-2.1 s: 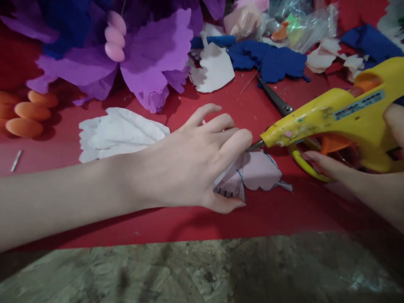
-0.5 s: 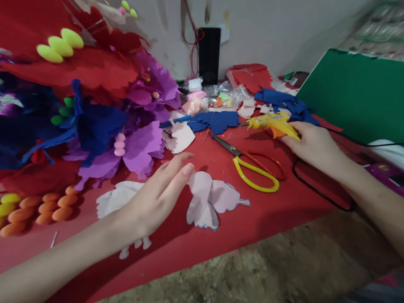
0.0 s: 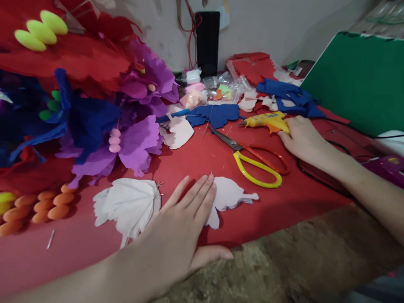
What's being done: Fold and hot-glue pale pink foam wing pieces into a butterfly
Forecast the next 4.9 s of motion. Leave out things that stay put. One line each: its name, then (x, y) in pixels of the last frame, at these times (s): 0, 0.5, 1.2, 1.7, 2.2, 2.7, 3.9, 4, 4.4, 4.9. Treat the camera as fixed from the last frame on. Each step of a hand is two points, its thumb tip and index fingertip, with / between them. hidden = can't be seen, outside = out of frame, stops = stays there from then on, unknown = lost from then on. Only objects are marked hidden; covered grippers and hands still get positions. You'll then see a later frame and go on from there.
pale pink foam wing piece: (222, 195) (220, 196) (215, 198) (213, 199) (213, 198) (214, 197) (211, 200) (212, 200) (212, 200) (211, 197)
left hand: (236, 257)/(217, 189) (236, 261)/(219, 191) (234, 262)/(219, 189) (230, 254)/(211, 185) (229, 252)/(210, 187) (229, 251)/(211, 186) (231, 258)/(208, 180) (231, 257)/(208, 180) (231, 257)/(208, 180) (222, 230)/(206, 171)
right hand: (272, 132)/(277, 125) (252, 167)/(232, 167) (223, 193)/(212, 179) (223, 196)/(210, 182) (225, 221)/(214, 213) (226, 235)/(214, 225) (220, 211)/(208, 187) (218, 212)/(207, 182) (219, 218)/(209, 194) (222, 182)/(220, 178)

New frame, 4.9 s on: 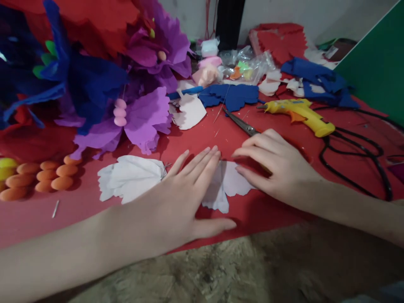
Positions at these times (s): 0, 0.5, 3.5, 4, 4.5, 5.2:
pale pink foam wing piece: (224, 183) (218, 178) (224, 130) (231, 142) (234, 156) (225, 193)
thin silver wire: (222, 107) (222, 107) hidden hidden hidden (223, 96)
left hand: (235, 218)/(219, 155) (216, 161)/(210, 157) (209, 148)/(207, 159) (206, 149)/(203, 161) (214, 157)/(209, 165) (214, 167)/(213, 176)
right hand: (237, 169)/(234, 164) (235, 156)/(238, 161) (246, 123)/(252, 130) unknown

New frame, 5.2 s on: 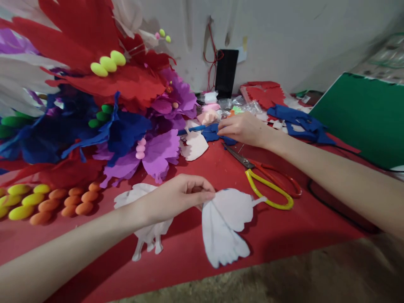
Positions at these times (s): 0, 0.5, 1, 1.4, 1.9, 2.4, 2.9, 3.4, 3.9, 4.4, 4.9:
pale pink foam wing piece: (226, 221) (213, 227) (221, 230) (218, 219) (219, 217) (220, 217) (220, 214) (221, 214) (219, 225) (218, 222) (216, 218)
thin silver wire: (222, 135) (236, 173) (238, 191) (240, 194) (236, 194) (234, 196) (236, 194) (236, 196) (235, 198) (229, 193) (224, 188)
left hand: (216, 197)/(215, 205) (227, 206)/(233, 197) (217, 228)/(222, 229) (217, 245)/(225, 217) (216, 231)/(222, 223) (221, 233)/(228, 222) (221, 230)/(225, 231) (219, 232)/(226, 230) (220, 216)/(228, 220) (222, 198)/(227, 204) (221, 183)/(217, 189)
right hand: (222, 131)/(220, 137) (244, 173)/(232, 173) (256, 194)/(239, 195) (248, 201)/(239, 205) (243, 202)/(236, 206) (241, 203)/(236, 204) (241, 198)/(236, 200) (237, 196)/(231, 197) (238, 197)/(236, 198) (238, 188)/(234, 195) (268, 181)/(263, 178)

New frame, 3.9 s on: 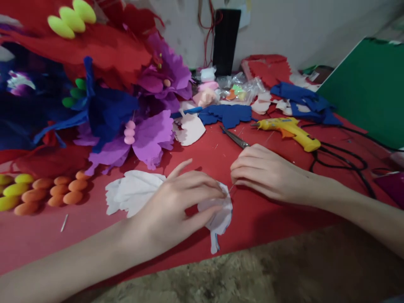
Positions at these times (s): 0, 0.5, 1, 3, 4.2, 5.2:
pale pink foam wing piece: (217, 210) (215, 208) (213, 204) stops
scissors with yellow and red handles: (246, 146) (246, 146) (253, 154) hidden (248, 150) (246, 150)
thin silver wire: (234, 183) (227, 178) (221, 172) (235, 131) hidden (236, 199)
left hand: (217, 201)/(226, 205) (220, 183)/(224, 189) (218, 167)/(214, 174) (225, 144)/(219, 159) (225, 150)/(224, 136) (215, 185)/(224, 186)
right hand: (237, 182)/(234, 183) (237, 172)/(232, 179) (268, 164)/(263, 161) unknown

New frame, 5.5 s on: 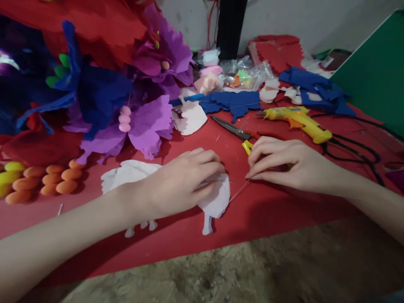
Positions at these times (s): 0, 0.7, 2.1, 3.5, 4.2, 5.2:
pale pink foam wing piece: (215, 195) (215, 195) (221, 197) (219, 198) (218, 198) (223, 197)
thin silver wire: (239, 191) (237, 187) (229, 185) (227, 194) (227, 195) (228, 202)
left hand: (220, 180)/(226, 180) (227, 188)/(226, 179) (213, 180)/(221, 184) (210, 184)/(211, 185) (209, 183)/(211, 184) (229, 208)/(231, 174)
right hand: (250, 176)/(247, 182) (248, 174)/(244, 179) (244, 210)/(236, 208) (228, 210)/(228, 176) (245, 202)/(231, 193) (248, 208)/(231, 205)

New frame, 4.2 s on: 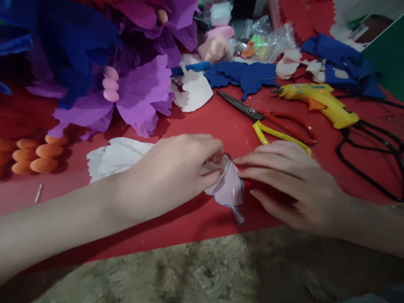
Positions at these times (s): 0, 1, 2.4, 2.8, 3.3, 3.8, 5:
yellow hot glue gun: (319, 100) (319, 100) hidden (320, 92) (338, 81) (322, 110) (303, 139)
left hand: (212, 167)/(214, 168) (234, 195)/(240, 157) (239, 194)/(239, 169) (229, 195)/(238, 169) (231, 197)/(238, 167) (233, 197)/(237, 166) (231, 195)/(235, 155)
right hand: (254, 190)/(239, 178) (259, 197)/(236, 192) unknown

